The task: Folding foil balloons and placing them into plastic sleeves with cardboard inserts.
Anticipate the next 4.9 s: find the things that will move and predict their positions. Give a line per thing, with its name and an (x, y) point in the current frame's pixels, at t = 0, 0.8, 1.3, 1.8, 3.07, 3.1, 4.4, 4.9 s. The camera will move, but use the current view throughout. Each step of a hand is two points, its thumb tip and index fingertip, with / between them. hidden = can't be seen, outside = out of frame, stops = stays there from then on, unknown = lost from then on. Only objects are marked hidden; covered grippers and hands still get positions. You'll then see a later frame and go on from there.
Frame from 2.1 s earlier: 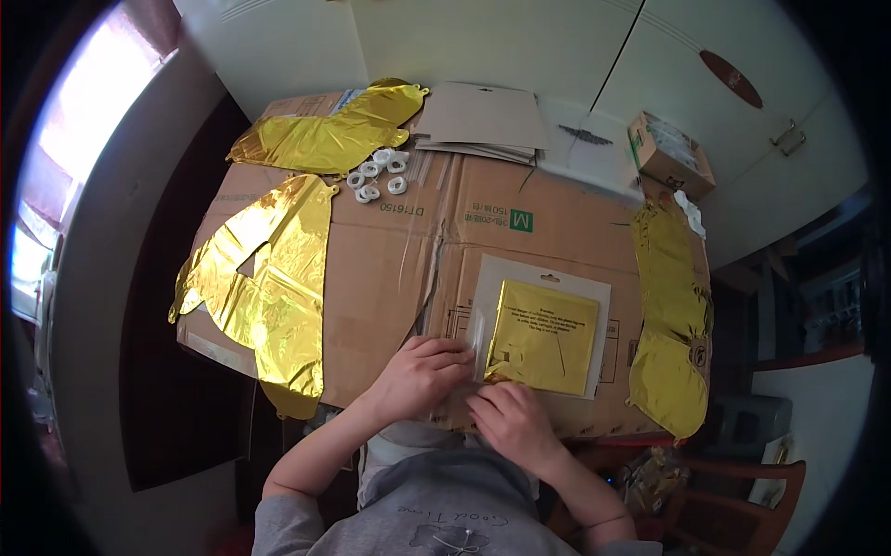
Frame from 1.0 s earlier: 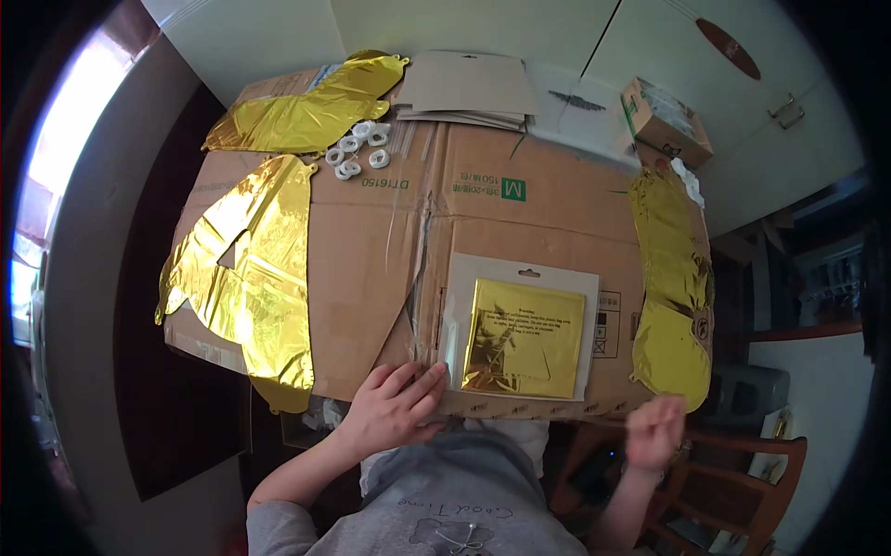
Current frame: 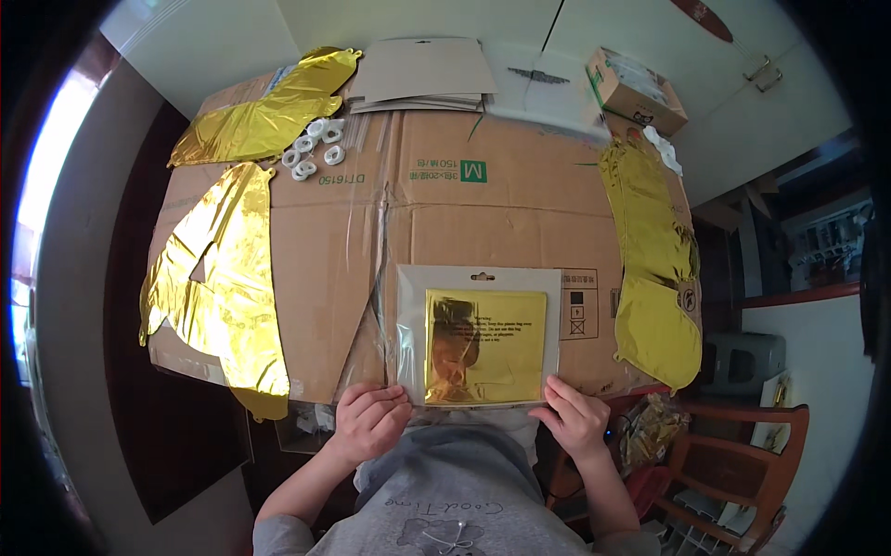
plastic sleeve with card insert and folded gold balloons: (479, 338) (479, 338) (481, 334) (482, 325) (483, 325) (485, 325) (473, 296) (478, 337)
left hand: (406, 407)/(407, 404) (406, 389)/(400, 396) (441, 415)/(449, 390) (447, 418)/(427, 367) (462, 332)/(432, 276) (457, 327)/(427, 273) (413, 298)/(409, 279) (407, 280)/(417, 285)
right hand: (531, 410)/(549, 393) (536, 389)/(548, 401) (529, 410)/(531, 387) (550, 403)/(552, 369) (541, 312)/(556, 277) (548, 309)/(564, 275) (523, 310)/(533, 282) (572, 288)/(562, 280)

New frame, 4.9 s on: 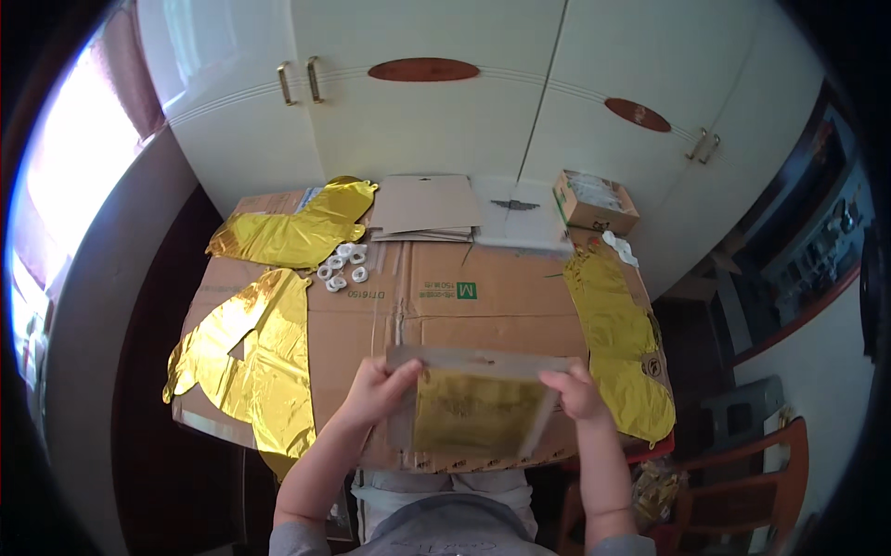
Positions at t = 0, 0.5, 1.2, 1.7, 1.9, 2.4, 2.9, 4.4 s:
plastic sleeve with card insert and folded gold balloons: (473, 407) (589, 503) (666, 456) hidden hidden hidden hidden hidden
left hand: (420, 368)/(427, 373) (551, 535)/(574, 526) (493, 517)/(503, 504) (474, 507)/(481, 495) (470, 506)/(479, 494) (471, 505)/(477, 496) (461, 506)/(466, 496) (376, 495)/(386, 501)
right hand: (539, 366)/(531, 361) (598, 532)/(587, 527) (670, 471)/(666, 471) (601, 418)/(607, 413) (625, 424)/(630, 420) (627, 405)/(629, 401) (628, 400)/(631, 396) (410, 524)/(395, 510)

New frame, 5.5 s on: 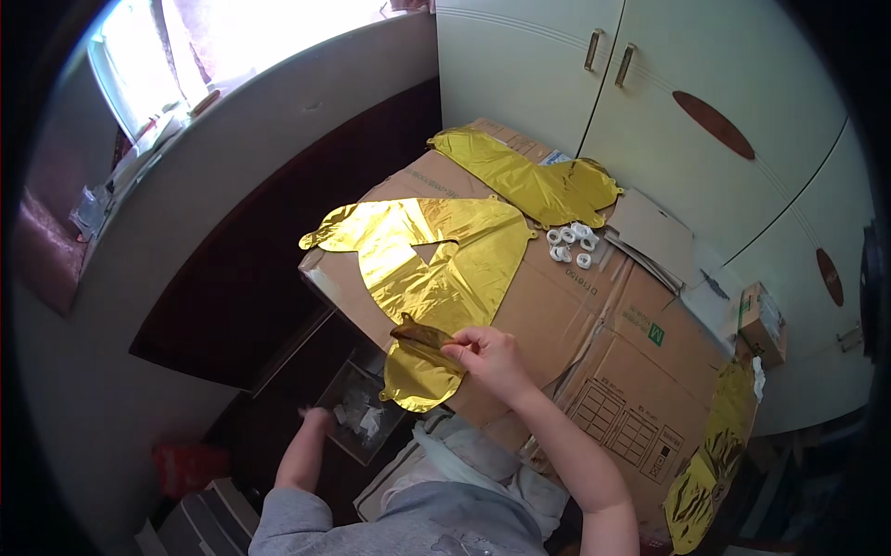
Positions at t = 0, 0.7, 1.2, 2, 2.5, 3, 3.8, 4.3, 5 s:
gold foil letter A balloon: (439, 278) (441, 264) (382, 209) (153, 240) (446, 290) (585, 377) (643, 360) stops
crumpled white cloth: (759, 375) (759, 375) (759, 375) (759, 375) (759, 375) (759, 375) (757, 368) (771, 375) (798, 398)
left hand: (338, 405)/(336, 393) (382, 303)/(384, 290) (297, 235)/(298, 232) (112, 217)/(116, 223) (484, 396)/(510, 372) (581, 513)/(616, 502) (572, 411)/(603, 377) (567, 413)/(597, 376) (635, 450)/(656, 434)
right hand: (448, 349)/(453, 344) (430, 346)/(423, 329) (463, 275)/(474, 241) (456, 277)/(468, 242) (584, 291)/(539, 285) (624, 403)/(620, 399) (751, 374)/(756, 368) (755, 382)/(769, 380) (666, 501)/(677, 491)

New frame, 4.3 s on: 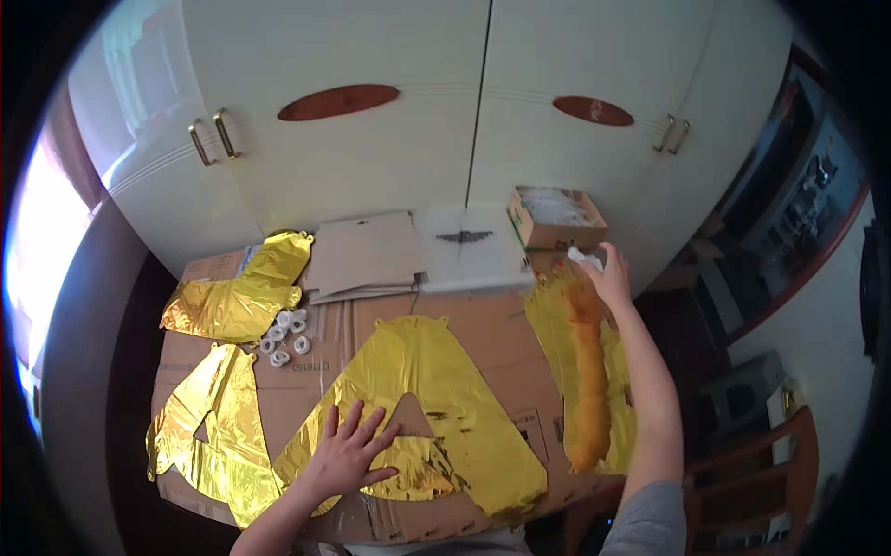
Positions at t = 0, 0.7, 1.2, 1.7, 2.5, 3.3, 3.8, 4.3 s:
gold foil letter E balloon: (585, 368) (593, 375) (608, 376) (701, 266) (625, 398) (602, 397) (627, 402) (619, 369)
left hand: (396, 475)/(392, 427) (479, 462)/(488, 432) (575, 397)/(581, 365) (579, 406)/(586, 361) (569, 386)/(558, 389) (572, 426)/(554, 435) (560, 426)/(535, 435) (589, 377)/(578, 344)
right hand: (580, 269)/(595, 253) (584, 445)/(587, 427) (639, 380)/(641, 378) (776, 236)/(765, 232) (597, 475)/(588, 459) (589, 474)/(604, 478) (706, 356)/(704, 368) (662, 354)/(668, 350)

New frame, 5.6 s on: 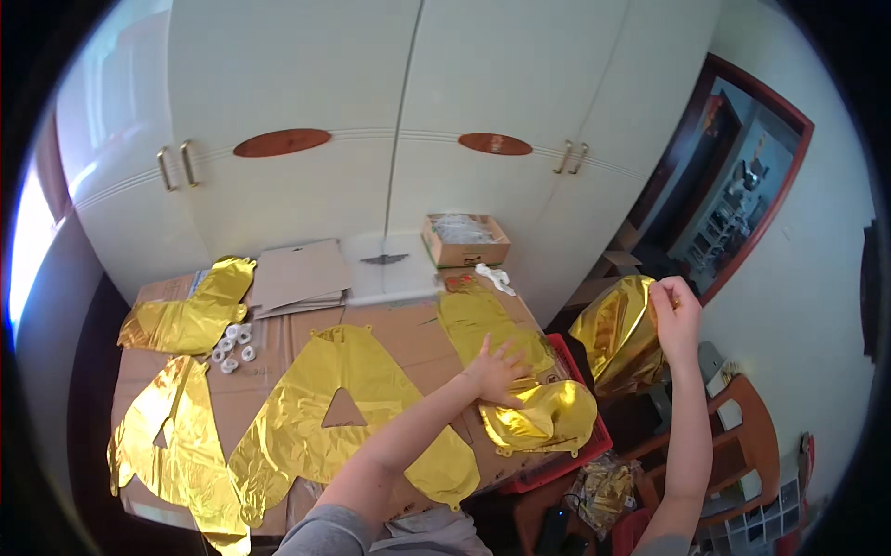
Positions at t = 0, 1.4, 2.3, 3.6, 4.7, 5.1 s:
gold foil letter E balloon: (621, 334) (362, 425) (364, 425) (330, 413) stops
right hand: (653, 289)/(653, 296) (404, 471)/(402, 441) (442, 426)/(431, 399) (216, 352)/(218, 343) (202, 341)/(202, 332) (215, 345)/(221, 338)

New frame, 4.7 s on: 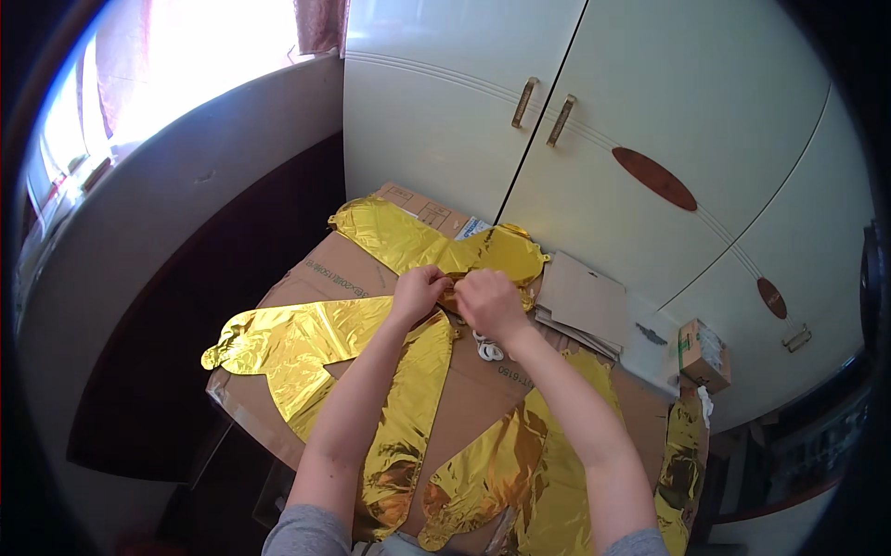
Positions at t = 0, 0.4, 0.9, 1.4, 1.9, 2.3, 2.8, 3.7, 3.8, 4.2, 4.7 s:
gold foil letter L balloon: (443, 253) (442, 253) (442, 251) (442, 250) (469, 254) (393, 186) (578, 348) (720, 502) (708, 499) (621, 497) (610, 487)
left hand: (447, 279)/(441, 278) (446, 278)/(440, 278) (444, 281)/(442, 280) (445, 275)/(441, 275) (422, 253)/(423, 250) (369, 210)/(378, 194) (556, 265)/(549, 265) (597, 358)/(622, 348) (598, 359)/(620, 357) (541, 425)/(553, 420) (544, 421)/(554, 407)
right hand: (457, 297)/(465, 289) (460, 304)/(469, 302) (461, 288)/(464, 289) (455, 309)/(451, 298) (470, 312)/(489, 263) (467, 308)/(496, 258) (443, 356)/(519, 288) (713, 511)/(722, 497) (701, 517)/(705, 505) (569, 550)/(570, 537) outside/(552, 542)

